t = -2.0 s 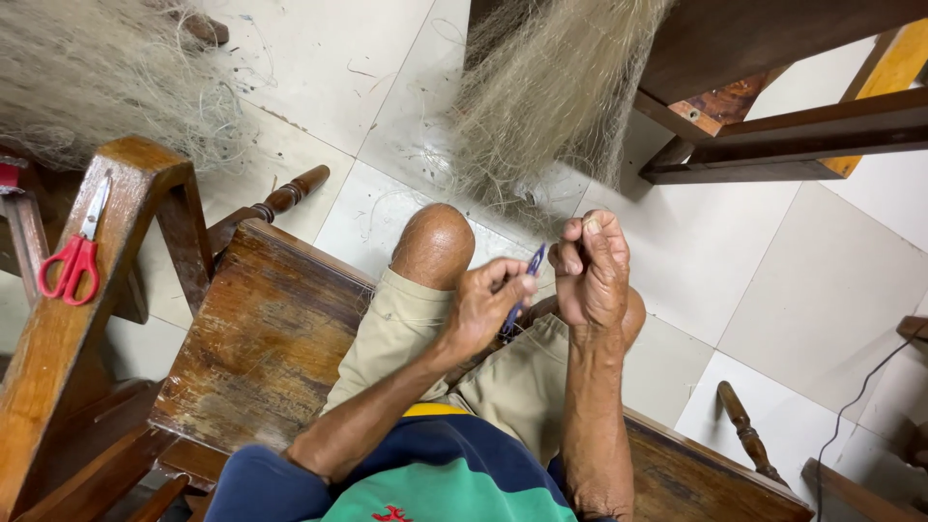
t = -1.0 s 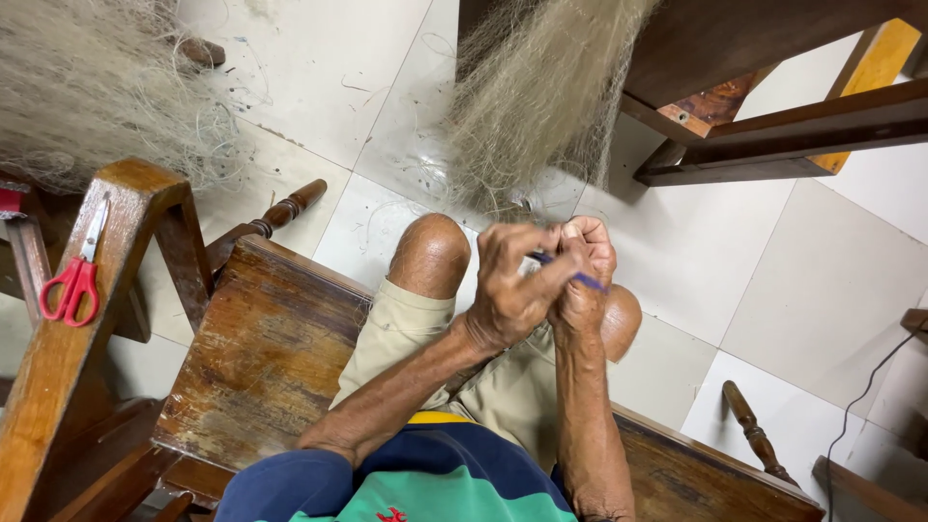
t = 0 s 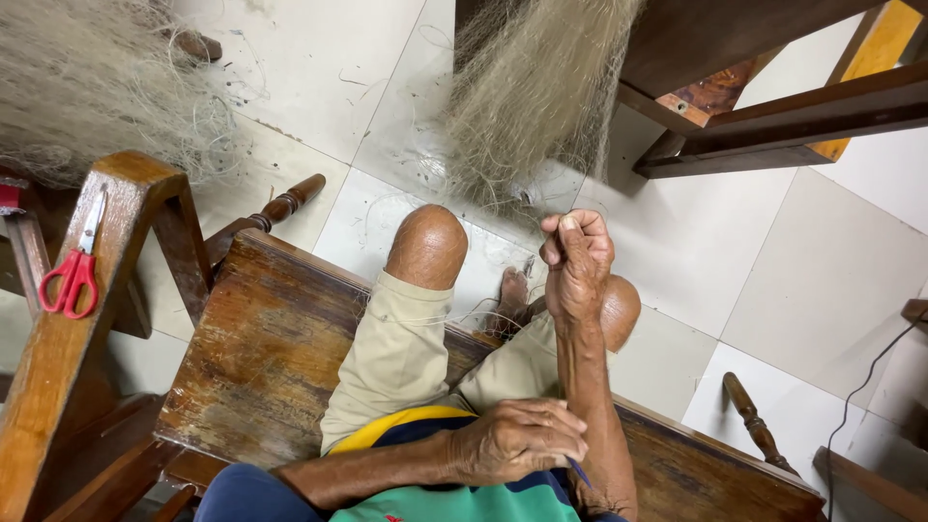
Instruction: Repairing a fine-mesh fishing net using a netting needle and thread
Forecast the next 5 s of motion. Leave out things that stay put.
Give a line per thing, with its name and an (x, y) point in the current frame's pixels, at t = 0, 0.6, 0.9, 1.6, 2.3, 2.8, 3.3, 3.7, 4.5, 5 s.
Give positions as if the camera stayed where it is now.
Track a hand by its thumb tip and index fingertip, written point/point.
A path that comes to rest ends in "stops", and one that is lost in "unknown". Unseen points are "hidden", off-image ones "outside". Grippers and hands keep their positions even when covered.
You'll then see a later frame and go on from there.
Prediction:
blue netting needle: (574, 464) (559, 497) (556, 499) (548, 502) (545, 500) (535, 347) hidden hidden (600, 270) (614, 406)
fine-mesh fishing net: (536, 99) (540, 96) (541, 92) (541, 94) (542, 94) (543, 94) (560, 80) (563, 76) (562, 78) (553, 98)
left hand: (569, 464)/(579, 453) (553, 493)/(569, 488) (550, 498)/(563, 492) (539, 498)/(547, 493) (535, 497)/(544, 494) (520, 354)/(538, 343) (552, 223)/(562, 218) (580, 217)/(579, 214) (597, 257)/(603, 248) (606, 391)/(615, 389)
right hand: (566, 220)/(568, 225) (559, 222)/(565, 229) (558, 224)/(564, 228) (552, 230)/(556, 233) (550, 233)/(553, 236) (563, 227)/(567, 230) (575, 231)/(576, 239) (580, 237)/(578, 246) (589, 244)/(579, 245) (574, 239)/(573, 244)

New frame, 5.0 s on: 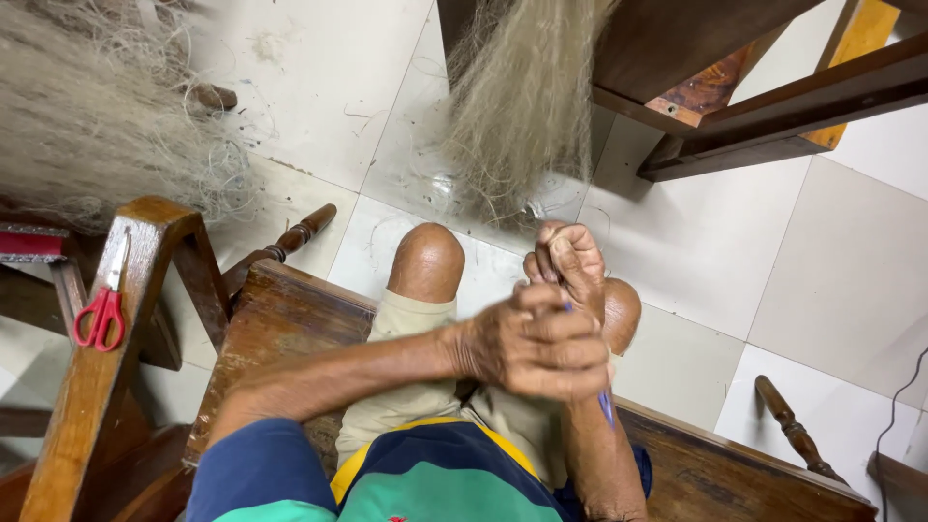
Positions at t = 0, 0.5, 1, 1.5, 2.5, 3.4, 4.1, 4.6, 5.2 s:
blue netting needle: (602, 397) (574, 434) (542, 427) (553, 450) (509, 231) (519, 220) (511, 220) (523, 266) (519, 272)
left hand: (593, 382)/(603, 380) (568, 431)/(582, 419) (552, 435)/(553, 430) (559, 458)/(562, 458) (538, 234)/(536, 221) (544, 222)/(547, 220) (538, 220)/(543, 214) (561, 280)/(542, 259) (525, 265)/(528, 261)

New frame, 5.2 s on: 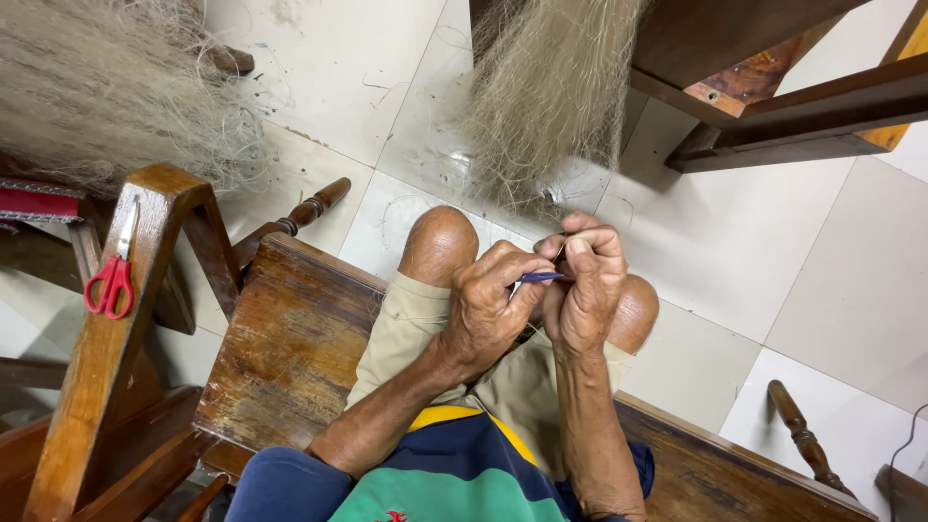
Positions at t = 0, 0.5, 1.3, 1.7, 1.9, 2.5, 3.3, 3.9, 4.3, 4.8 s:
blue netting needle: (538, 277) (512, 277) (529, 300) (520, 303) (522, 306) (529, 316) (507, 292) (497, 285) (516, 304) (519, 312)
left hand: (545, 270)/(549, 266) (537, 270)/(539, 269) (552, 295)/(553, 294) (537, 297)/(538, 299) (538, 299)/(541, 302) (536, 304)/(540, 308) (521, 284)/(527, 282) (520, 276)/(523, 276) (532, 296)/(535, 297) (527, 301)/(532, 303)
right hand: (574, 241)/(574, 245) (571, 235)/(567, 239) (567, 237)/(565, 241) (562, 238)/(561, 241) (559, 238)/(557, 242) (552, 239)/(552, 241) (568, 236)/(564, 238) (575, 231)/(566, 235) (569, 229)/(563, 235) (560, 231)/(558, 237)

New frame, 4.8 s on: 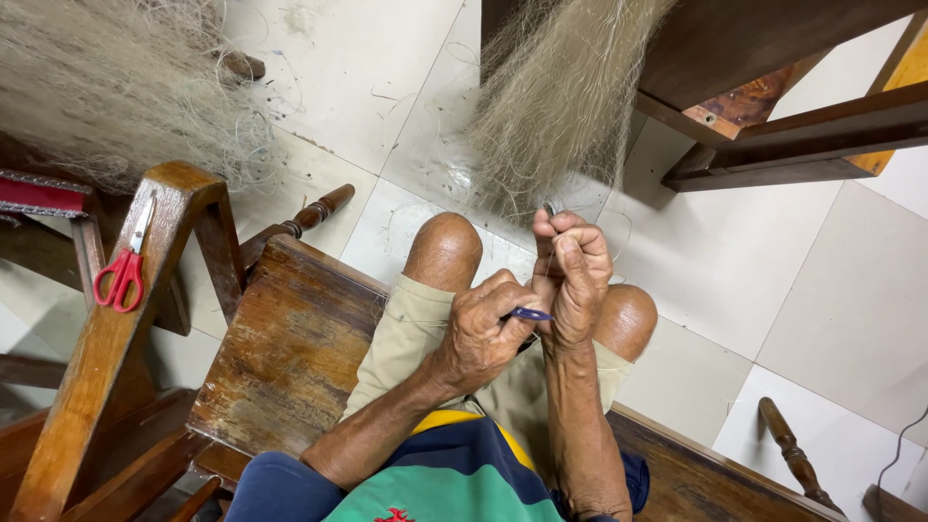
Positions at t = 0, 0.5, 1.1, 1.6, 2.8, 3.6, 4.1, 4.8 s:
blue netting needle: (528, 313) (507, 291) (517, 287) (517, 283) (557, 308) (519, 322) (585, 275) (554, 215)
left hand: (536, 303)/(541, 305) (525, 284)/(529, 283) (535, 280)/(539, 280) (531, 276)/(534, 276) (520, 294)/(522, 273) (547, 215)/(549, 218) (524, 213)/(527, 220) (521, 218)/(521, 223)
right hand: (567, 238)/(564, 245) (575, 235)/(569, 236) (577, 231)/(568, 233) (580, 255)/(585, 218) (570, 307)/(574, 305) (525, 317)/(531, 317) (589, 285)/(588, 277) (574, 207)/(574, 211)

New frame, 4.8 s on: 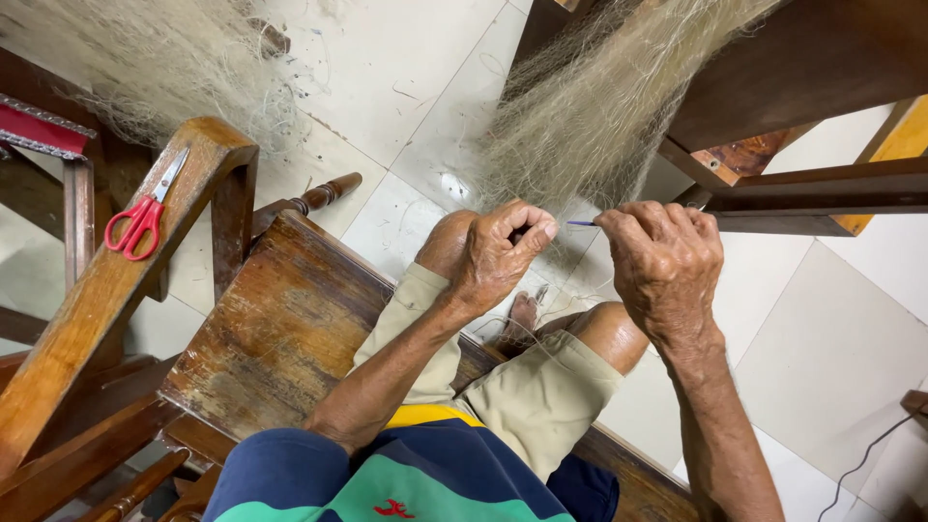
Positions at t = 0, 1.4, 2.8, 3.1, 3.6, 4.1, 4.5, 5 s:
blue netting needle: (586, 223) (574, 250) (542, 333) (498, 355) (451, 383) (454, 382) (497, 363) (631, 249)
left hand: (553, 222)/(550, 227) (574, 238)/(573, 241) (567, 247)/(565, 250) (566, 251)/(562, 255) (563, 247)/(560, 252) (568, 236)/(570, 242) (571, 233)/(570, 240) (575, 241)/(575, 246)
right hand: (607, 218)/(604, 223) (577, 256)/(579, 246) (513, 330)/(528, 307) (479, 347)/(472, 347) (437, 376)/(434, 377) (439, 374)/(437, 377) (481, 355)/(481, 341) (597, 239)/(594, 226)

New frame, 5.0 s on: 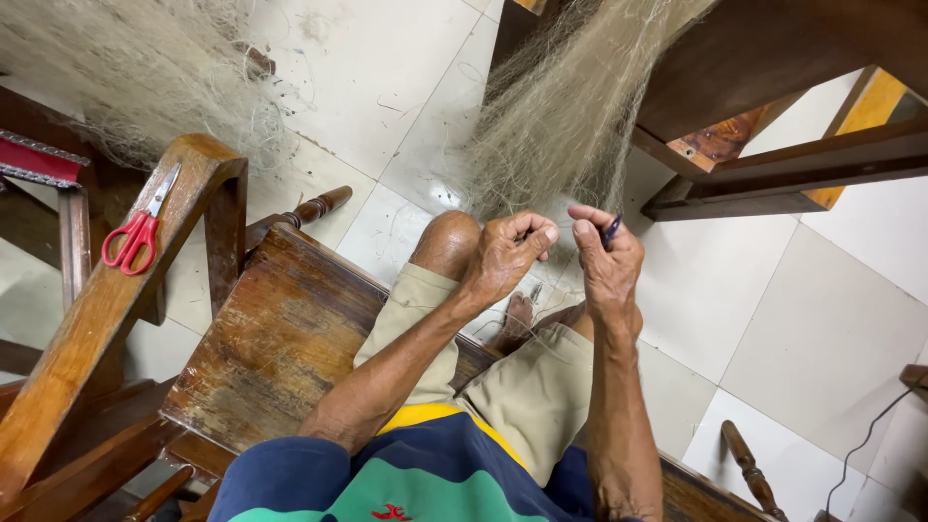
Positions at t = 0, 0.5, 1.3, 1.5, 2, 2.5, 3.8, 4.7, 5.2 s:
blue netting needle: (610, 231) (596, 221) (598, 231) (616, 234) (645, 343) (731, 407) (621, 384) (492, 334) (455, 334)
fine-mesh fishing net: (574, 107) (568, 113) (564, 116) (564, 118) (564, 128) stops
left hand: (557, 228)/(558, 233) (554, 231)/(556, 237) (550, 242)/(559, 233) (545, 235)/(556, 225) (540, 231)/(542, 212) (496, 245)/(498, 218) (521, 336)/(529, 285) (497, 329)/(511, 338) (460, 334)/(474, 336)
right hand: (578, 224)/(574, 212) (561, 213)/(560, 221) (570, 214)/(569, 227) (582, 213)/(587, 205) (624, 325)/(622, 299) (710, 389)/(705, 364) (617, 385)/(614, 366) (552, 392)/(587, 334) (559, 235)/(574, 211)

